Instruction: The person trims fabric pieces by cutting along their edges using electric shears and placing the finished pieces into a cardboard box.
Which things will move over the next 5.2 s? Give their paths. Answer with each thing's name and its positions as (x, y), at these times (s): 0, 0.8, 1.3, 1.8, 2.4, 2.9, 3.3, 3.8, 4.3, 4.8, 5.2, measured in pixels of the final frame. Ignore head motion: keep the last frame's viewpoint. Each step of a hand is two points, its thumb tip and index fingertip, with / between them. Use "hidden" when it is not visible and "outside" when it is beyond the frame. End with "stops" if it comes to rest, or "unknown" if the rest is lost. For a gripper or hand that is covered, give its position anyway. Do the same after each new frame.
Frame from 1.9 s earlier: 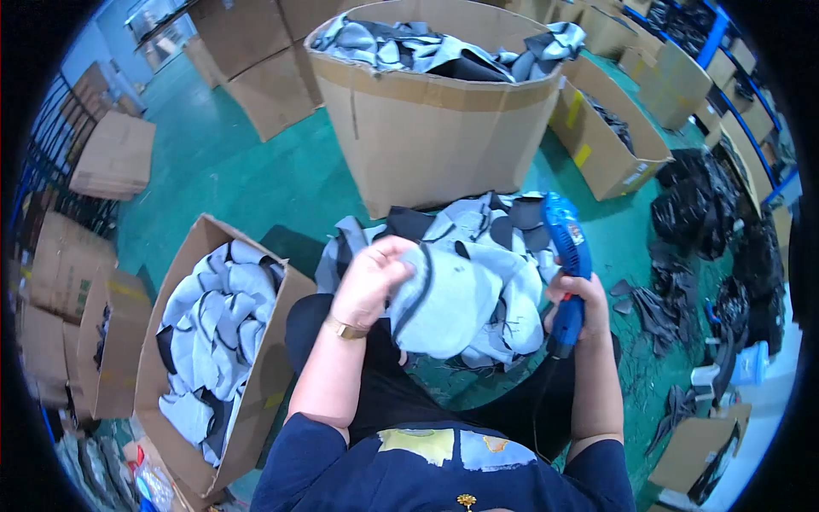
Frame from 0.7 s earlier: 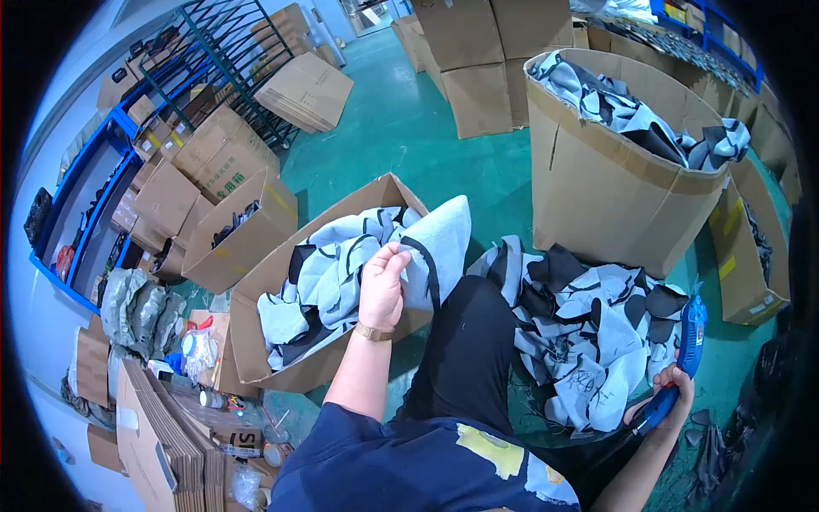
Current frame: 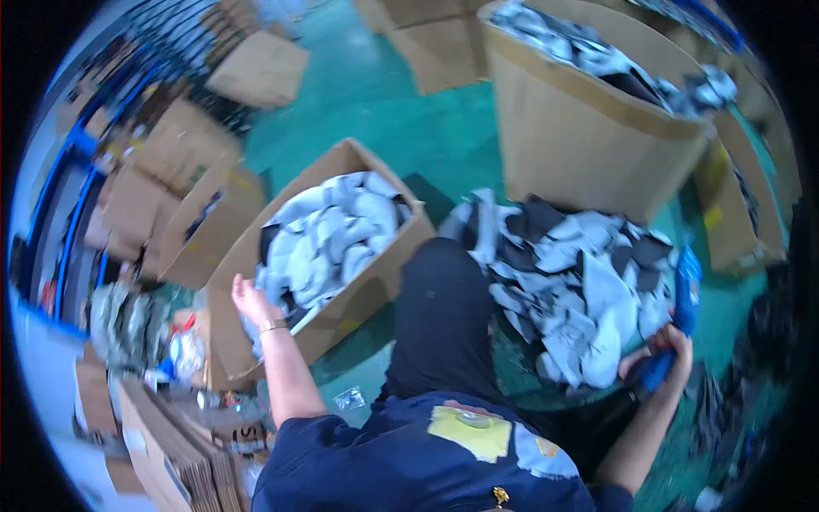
blue electric shears: (682, 314) (703, 314) (687, 306) (649, 310) (631, 301) (630, 300) (620, 353) (610, 358) (613, 357) (625, 350) (642, 300)
gray and black fabric piece: hidden (567, 330) (597, 310) (607, 316) (603, 295) (596, 279) (575, 269) (571, 263) (576, 268) (585, 266) (601, 284)
left hand: (248, 279)/(240, 275) (553, 334)/(552, 317) (589, 292)/(595, 273) (600, 276)/(602, 269) (609, 315)/(612, 307) (602, 290)/(604, 287) (585, 263)/(587, 274) (584, 267)/(581, 282) (589, 278)/(587, 287) (591, 289)/(595, 284) (600, 313)/(608, 301)
right hand: (674, 328)/(669, 311) (694, 335)/(687, 320) (677, 327)/(675, 314) (632, 323)/(638, 306) (610, 325)/(627, 302) (615, 328)/(629, 306) (601, 382)/(616, 355) (591, 387)/(606, 365) (595, 386)/(610, 364) (607, 379)/(618, 353) (613, 325)/(639, 306)

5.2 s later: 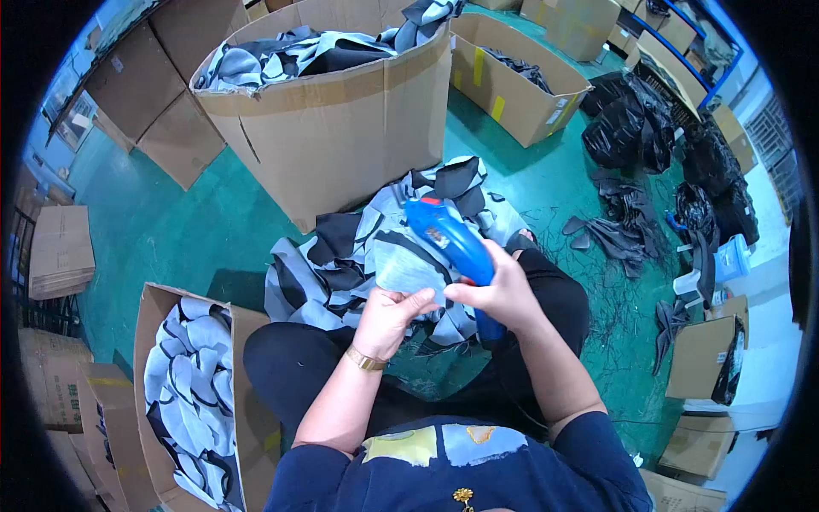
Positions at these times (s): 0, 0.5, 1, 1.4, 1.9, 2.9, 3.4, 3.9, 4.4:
blue electric shears: (461, 247) (477, 280) (478, 310) (478, 307) (472, 277) (485, 318) (483, 321) (477, 308) (489, 304)
gray and black fabric piece: (409, 266) (375, 271) (371, 271) (375, 274) (391, 281) (391, 291) (398, 294) (403, 296) (392, 282)
left hand: (429, 290)/(430, 272) (386, 268)/(375, 251) (388, 274)/(377, 254) (395, 284)/(389, 266) (408, 295)/(404, 270) (391, 271)/(393, 253) (402, 280)/(406, 257) (413, 290)/(413, 266) (386, 267)/(393, 261)
right hand: (448, 292)/(462, 252) (479, 322)/(475, 289) (490, 347)/(478, 319) (491, 343)/(481, 315) (475, 316)/(469, 285) (495, 348)/(477, 333) (494, 354)/(474, 339) (489, 336)/(466, 322) (491, 342)/(489, 312)

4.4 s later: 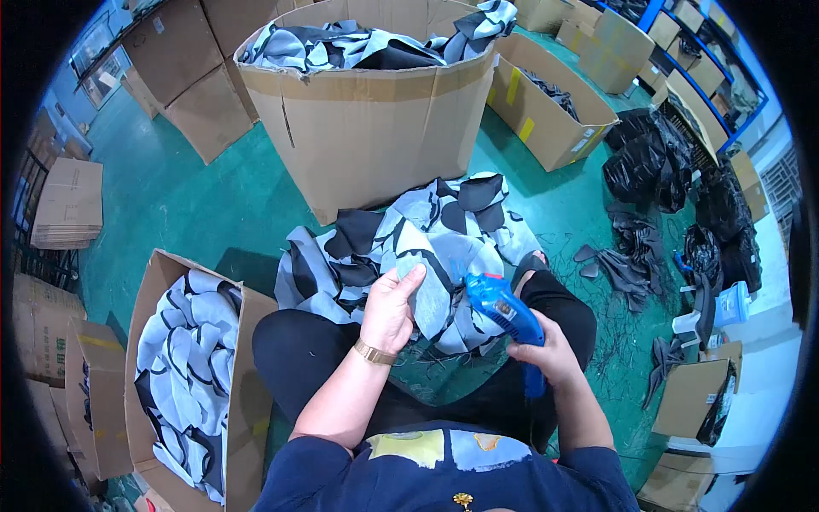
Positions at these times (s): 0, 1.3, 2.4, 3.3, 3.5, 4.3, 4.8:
blue electric shears: (511, 315) (504, 318) (476, 267) (496, 321) (495, 319) (502, 308) (503, 316)
gray and black fabric piece: (422, 282) (423, 284) (449, 304) (397, 271) (396, 272) (398, 283) (402, 274)
left hand: (419, 267)/(426, 262) (434, 293)/(433, 271) (453, 300)/(457, 290) (414, 268)/(407, 253) (416, 272)/(411, 258) (427, 299)/(428, 288) (417, 275)/(413, 264)
right hand: (509, 351)/(509, 323) (510, 354)/(501, 326) (466, 309)/(476, 278) (497, 358)/(492, 328) (499, 356)/(491, 325) (505, 346)/(497, 319) (503, 354)/(501, 319)

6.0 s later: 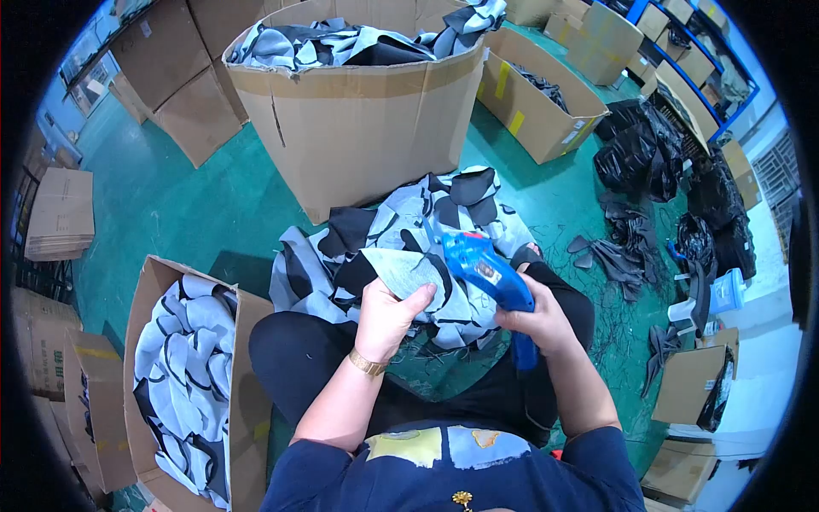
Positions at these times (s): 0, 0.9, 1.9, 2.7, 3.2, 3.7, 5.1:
blue electric shears: (496, 278) (515, 294) (496, 329) (464, 265) (511, 290) (495, 314) (524, 260)
gray and black fabric piece: (407, 278) (421, 278) (413, 252) (439, 299) (419, 274) (406, 275) (407, 309)
left hand: (431, 286)/(430, 274) (431, 281)/(435, 270) (432, 290)/(435, 270) (441, 283)/(450, 278) (420, 271)/(426, 262) (409, 267)/(416, 262) (406, 278)/(416, 280)
right hand: (495, 320)/(493, 288) (518, 326)/(504, 310) (507, 362)/(485, 346) (457, 307)/(467, 271) (505, 326)/(506, 295) (496, 350)/(492, 317) (521, 287)/(511, 268)

